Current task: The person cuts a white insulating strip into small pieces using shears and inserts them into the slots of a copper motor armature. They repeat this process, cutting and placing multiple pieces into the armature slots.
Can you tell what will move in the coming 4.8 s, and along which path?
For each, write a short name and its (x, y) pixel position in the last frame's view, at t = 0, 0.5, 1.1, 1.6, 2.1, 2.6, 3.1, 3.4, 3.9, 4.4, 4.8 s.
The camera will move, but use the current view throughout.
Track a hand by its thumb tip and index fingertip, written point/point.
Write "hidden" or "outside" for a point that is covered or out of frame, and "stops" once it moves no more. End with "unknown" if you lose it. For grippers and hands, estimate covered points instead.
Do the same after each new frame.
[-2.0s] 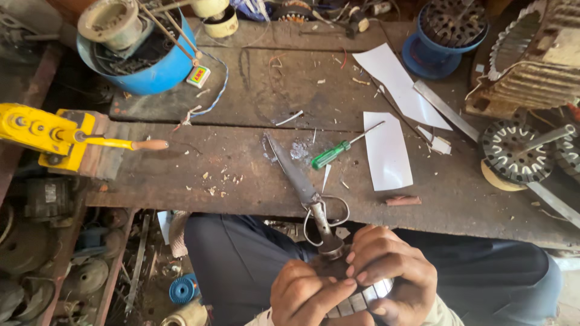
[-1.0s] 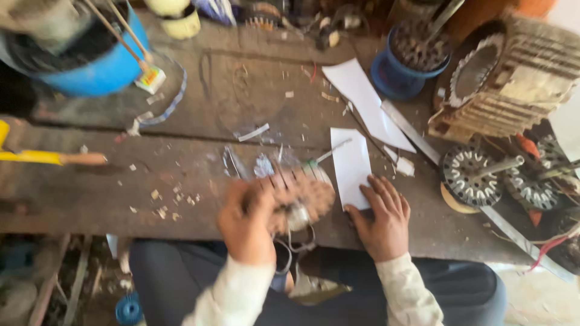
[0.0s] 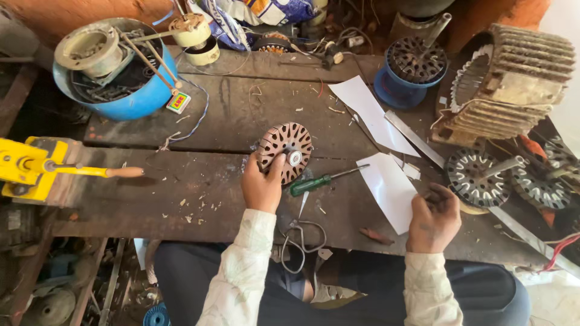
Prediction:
copper slotted motor armature: (285, 153) (287, 163) (285, 176) (283, 152) stops
large metal shears: (292, 232) (292, 232) (292, 232) (292, 232) (292, 232) (291, 233) (319, 247) (347, 244) (337, 247) (353, 239) (336, 253)
white insulating sheet: (390, 191) (432, 210) (405, 245) (397, 238) (329, 178) (266, 143) (257, 114) (229, 107) (288, 137) (223, 124) (285, 136)
left hand: (282, 157)/(271, 155) (288, 173)/(273, 169) (284, 193)/(255, 166) (273, 201)/(262, 169) (277, 202)/(268, 191) (270, 174)/(259, 152) (238, 167)/(228, 145) (245, 162)/(225, 134) (296, 192)/(285, 161) (255, 177)/(231, 147) (295, 190)/(283, 156)
right hand: (418, 196)/(431, 185) (463, 217)/(482, 210) (439, 242)/(453, 234) (433, 241)/(447, 233) (364, 199)/(376, 175) (296, 245)/(304, 219) (334, 271)/(331, 240) (363, 277)/(349, 251) (332, 290)/(326, 256) (351, 276)/(344, 241) (340, 291)/(331, 251)

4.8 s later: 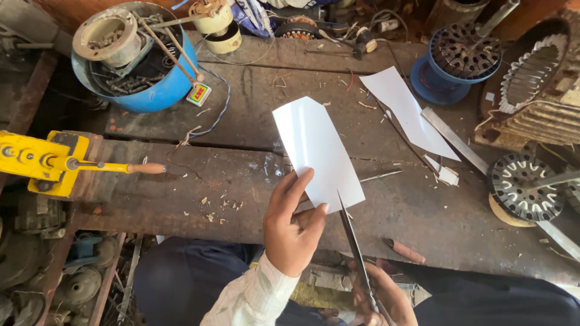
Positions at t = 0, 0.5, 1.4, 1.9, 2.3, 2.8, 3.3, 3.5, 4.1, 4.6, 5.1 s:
large metal shears: (360, 265) (361, 260) (373, 259) (372, 256) (384, 249) (392, 247) (395, 246) (394, 246) (392, 172) (424, 213) (357, 255)
white insulating sheet: (318, 154) (327, 157) (354, 182) (351, 181) (372, 199) (377, 212) (379, 217) (376, 216) (306, 85) (334, 127) (390, 170)
left hand: (323, 208)/(311, 171) (328, 213)/(316, 174) (347, 236)/(340, 192) (348, 236)/(340, 191) (367, 254)/(363, 209) (376, 266)/(376, 221) (378, 269)/(378, 225) (375, 266)/(376, 223) (261, 128)/(260, 108) (277, 154)/(278, 142) (330, 189)/(329, 175)
right hand: (368, 316)/(356, 266) (359, 315)/(356, 267) (366, 308)/(365, 259) (361, 302)/(362, 260) (374, 295)/(372, 254) (380, 287)/(379, 248) (383, 286)/(377, 253) (378, 279)/(377, 246) (396, 197)/(406, 174) (432, 237)/(410, 217) (352, 304)/(348, 254)

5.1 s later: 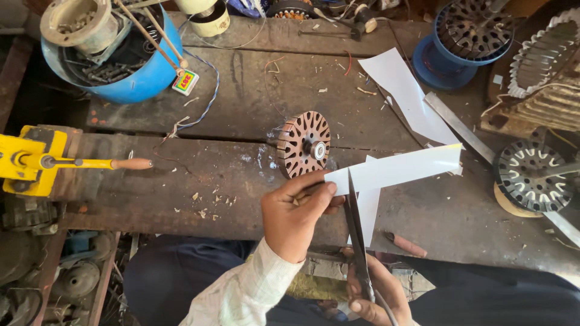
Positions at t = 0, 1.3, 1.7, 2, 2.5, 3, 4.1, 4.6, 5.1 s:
large metal shears: (359, 250) (361, 247) (364, 247) (367, 244) (371, 244) (362, 250) (364, 244) (359, 246) (357, 245)
white insulating sheet: (394, 168) (355, 159) (338, 168) (342, 173) (369, 185) stops
small white insulation piece: hidden (335, 184) (343, 192) (346, 196) (340, 196) (337, 193) (319, 193) (333, 193) (330, 194)
left hand: (328, 189)/(327, 173) (330, 190)/(331, 178) (337, 195)/(336, 181) (339, 199)/(340, 188) (334, 199)/(334, 189) (338, 198)/(333, 177) (337, 201)/(328, 201) (330, 195)/(328, 182) (327, 197)/(327, 187)
right hand: (353, 307)/(348, 253) (353, 297)/(352, 253) (354, 293)/(355, 251) (364, 301)/(352, 251) (365, 297)/(353, 250) (358, 301)/(346, 253) (356, 294)/(349, 249) (355, 299)/(345, 250) (350, 296)/(345, 253)

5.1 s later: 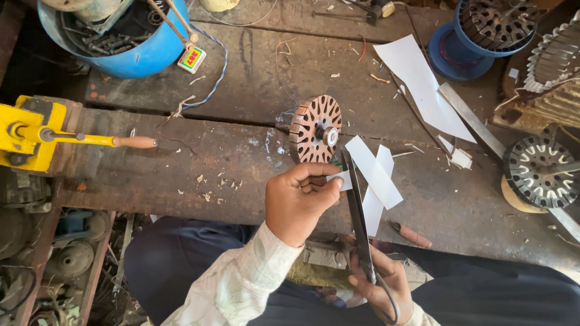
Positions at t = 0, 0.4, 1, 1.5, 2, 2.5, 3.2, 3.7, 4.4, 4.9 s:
copper slotted motor armature: (315, 130) (315, 130) (315, 130) (315, 130) (323, 131) (313, 146) (320, 165) (320, 165) (326, 158) (326, 157)
large metal shears: (361, 234) (391, 221) (403, 168) (410, 165) stops
small white insulation piece: (340, 181) (292, 150) (319, 160) (367, 217) (366, 227) (363, 239) (361, 248) (353, 230) (318, 173) (320, 170)
left hand: (337, 184)/(337, 174) (292, 156)/(284, 133) (310, 163)/(312, 149) (358, 213)/(362, 205) (330, 165)/(301, 127) (302, 167)/(292, 147) (305, 188)/(298, 164) (306, 184)/(298, 168) (313, 186)/(305, 170) (311, 185)/(305, 168)
right hand: (353, 284)/(350, 241) (376, 255)/(402, 213) (419, 193)/(426, 162) (366, 228)/(372, 204) (369, 238)/(376, 223) (372, 252)/(371, 234) (366, 261)/(370, 242) (356, 242)/(363, 222) (322, 178)/(334, 171) (319, 175)/(329, 163)

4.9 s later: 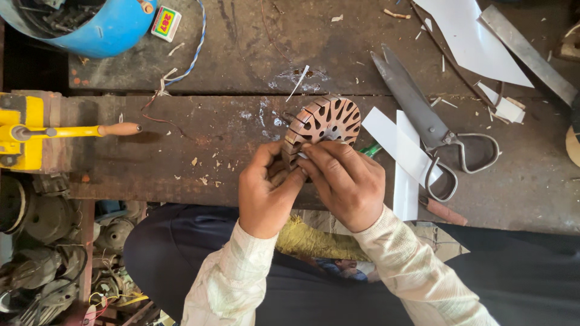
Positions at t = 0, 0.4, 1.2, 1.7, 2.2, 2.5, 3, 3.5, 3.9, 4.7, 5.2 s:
small white insulation piece: (303, 155) (305, 152) (307, 146) stops
left hand: (302, 169)/(295, 148) (305, 167)/(296, 138) (305, 167)/(299, 139) (305, 167)/(298, 137) (307, 168)/(303, 140) (306, 168)/(301, 139) (306, 168)/(299, 137) (306, 168)/(300, 140) (306, 166)/(297, 132) (306, 167)/(299, 138) (307, 167)/(298, 139)
right hand: (304, 159)/(311, 146) (313, 158)/(318, 148) (323, 161)/(316, 146) (326, 159)/(320, 146) (330, 157)/(322, 140) (329, 161)/(319, 140) (327, 162)/(317, 140) (333, 157)/(319, 136) (326, 160)/(317, 143) (331, 160)/(319, 139) (327, 164)/(317, 141)

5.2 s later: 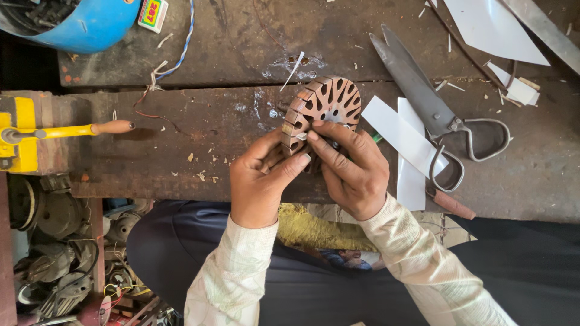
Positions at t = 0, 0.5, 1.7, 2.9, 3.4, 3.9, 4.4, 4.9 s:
copper slotted motor armature: (322, 113) (322, 112) (322, 113) (321, 112) (320, 115) (366, 117) (383, 115) (381, 121)
small white insulation piece: (302, 136) (303, 133) (306, 133) hidden (305, 133) (366, 116) (398, 115) (394, 129)
left hand: (304, 160)/(294, 130) (304, 157)/(287, 117) (305, 158)/(295, 125) (305, 159)/(290, 118) (305, 159)/(285, 113) (366, 192)/(341, 122) (386, 205)/(367, 133) (382, 198)/(364, 138)
right hand: (326, 156)/(312, 134) (329, 151)/(314, 129) (334, 150)/(317, 130) (332, 149)/(310, 125) (330, 145)/(334, 118) (387, 125)/(377, 97) (400, 128)/(395, 111) (400, 135)/(394, 119)

